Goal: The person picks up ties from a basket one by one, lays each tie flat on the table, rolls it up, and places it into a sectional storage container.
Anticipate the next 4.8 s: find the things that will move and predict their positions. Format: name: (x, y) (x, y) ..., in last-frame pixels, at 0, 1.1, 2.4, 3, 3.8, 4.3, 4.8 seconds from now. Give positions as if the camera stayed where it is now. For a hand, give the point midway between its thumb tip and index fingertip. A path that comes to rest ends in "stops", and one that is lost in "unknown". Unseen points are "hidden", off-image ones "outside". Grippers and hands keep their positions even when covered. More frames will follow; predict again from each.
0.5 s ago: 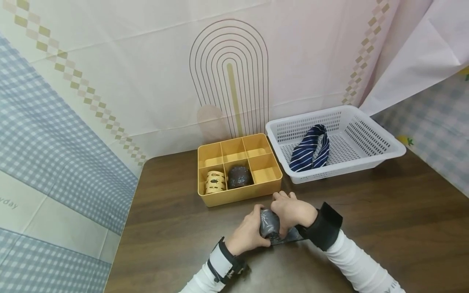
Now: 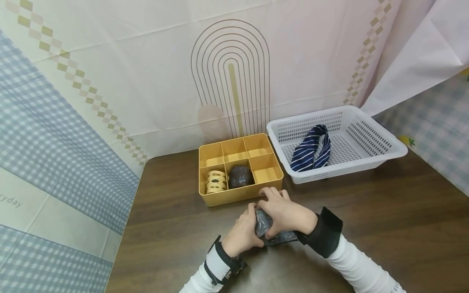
left hand: (262, 224) (268, 222) (263, 222) (267, 221) (263, 219) (266, 219) (270, 219)
right hand: (264, 223) (281, 227) (267, 222) (275, 225) (263, 222) (270, 222) (282, 225)

